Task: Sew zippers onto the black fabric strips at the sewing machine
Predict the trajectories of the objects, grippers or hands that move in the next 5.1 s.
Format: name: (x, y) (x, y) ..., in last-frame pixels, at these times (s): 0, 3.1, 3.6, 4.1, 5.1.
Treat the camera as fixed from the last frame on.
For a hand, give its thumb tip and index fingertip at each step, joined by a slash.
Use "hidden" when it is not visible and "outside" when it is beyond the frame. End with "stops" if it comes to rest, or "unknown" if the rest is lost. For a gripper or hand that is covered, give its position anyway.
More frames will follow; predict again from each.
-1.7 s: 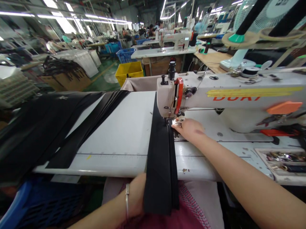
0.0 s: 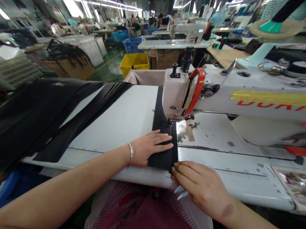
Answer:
black fabric strip with attached zipper: (161, 124) (161, 117) stops
black fabric strip: hidden hidden hidden (122, 178) (153, 172)
black zipper with silver pull: hidden outside outside outside (174, 167)
metal thread snips: (182, 193) hidden hidden hidden (180, 146)
right hand: (184, 179)/(173, 173) outside unknown

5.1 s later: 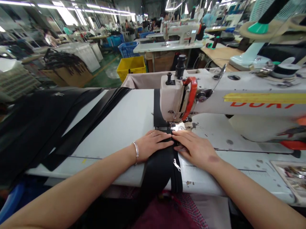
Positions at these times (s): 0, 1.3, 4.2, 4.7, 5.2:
black fabric strip: (156, 175) (155, 174) (162, 186) (162, 183) (162, 174)
black zipper with silver pull: (176, 169) (174, 166) (178, 178) (177, 178) (177, 169)
metal thread snips: (181, 148) (179, 146) outside outside outside
right hand: (180, 148)/(172, 137) (179, 144)/(173, 134) (189, 209)/(176, 201) outside/(176, 228) outside/(177, 212)

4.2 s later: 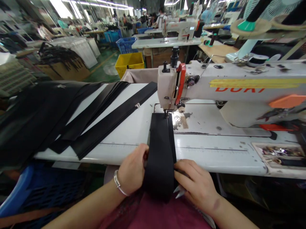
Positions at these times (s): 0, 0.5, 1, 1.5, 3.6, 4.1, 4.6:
black fabric strip: (159, 162) (158, 158) (158, 151) (158, 143) (158, 145) (160, 145) (158, 138)
black zipper with silver pull: (173, 156) (172, 156) (172, 149) (172, 142) (172, 146) (171, 146) (171, 139)
metal thread snips: (180, 191) (180, 191) (180, 191) (181, 191) (172, 131) (176, 126) (176, 175)
right hand: (181, 178)/(170, 173) (181, 195)/(169, 191) (185, 189)/(170, 180) (183, 178)/(171, 171) (174, 129)/(177, 130) (177, 127)/(176, 125) (180, 166)/(169, 158)

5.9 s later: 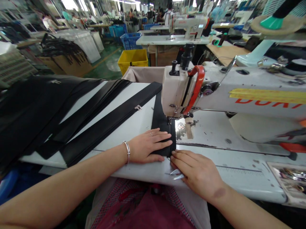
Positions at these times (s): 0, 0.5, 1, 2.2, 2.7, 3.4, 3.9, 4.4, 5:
black fabric strip with attached zipper: (115, 120) (115, 120) (115, 120) (143, 114) (148, 156) (197, 161) (188, 176) stops
black fabric strip: (160, 121) (159, 113) (158, 107) hidden (158, 101) stops
black zipper with silver pull: (174, 127) (173, 125) (169, 121) hidden hidden hidden hidden hidden hidden
black fabric strip: hidden hidden hidden hidden hidden (78, 120) (123, 171) (155, 169) (159, 169)
metal thread snips: (178, 175) (176, 151) (177, 135) hidden (182, 150) (188, 169) (181, 154) stops
left hand: (164, 161)/(173, 143) (165, 156)/(170, 139) (168, 141)/(171, 130) (142, 124)/(146, 118) (128, 126)/(130, 125) (93, 127)/(89, 127) (111, 168)/(129, 159) (157, 149)/(169, 137) (161, 142)/(173, 136)
right hand: (181, 167)/(171, 160) (178, 148)/(172, 142) (177, 134)/(173, 128) unknown

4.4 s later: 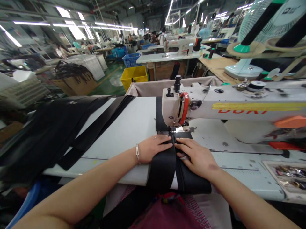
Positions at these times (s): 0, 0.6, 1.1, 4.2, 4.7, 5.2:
black fabric strip with attached zipper: (192, 176) (191, 174) (189, 174) hidden (192, 194) (189, 177)
black fabric strip: (162, 174) (165, 173) (163, 174) hidden (162, 191) (164, 178)
left hand: (162, 155)/(172, 144) (165, 149)/(175, 142) (164, 148)/(175, 140) unknown

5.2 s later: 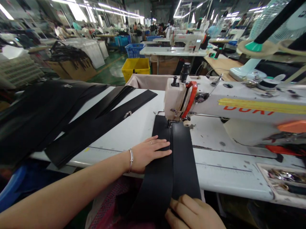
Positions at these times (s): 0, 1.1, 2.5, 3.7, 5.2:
black fabric strip with attached zipper: (185, 172) (184, 148) (185, 158) (182, 138) (180, 123)
black fabric strip: (158, 172) (159, 153) (160, 151) (160, 131) (160, 111)
metal thread snips: hidden (178, 196) (177, 126) (179, 193) (175, 139)
left hand: (151, 167)/(171, 152) (154, 156)/(171, 140) (158, 161)/(175, 149) (153, 158)/(172, 144) (167, 140)/(171, 132)

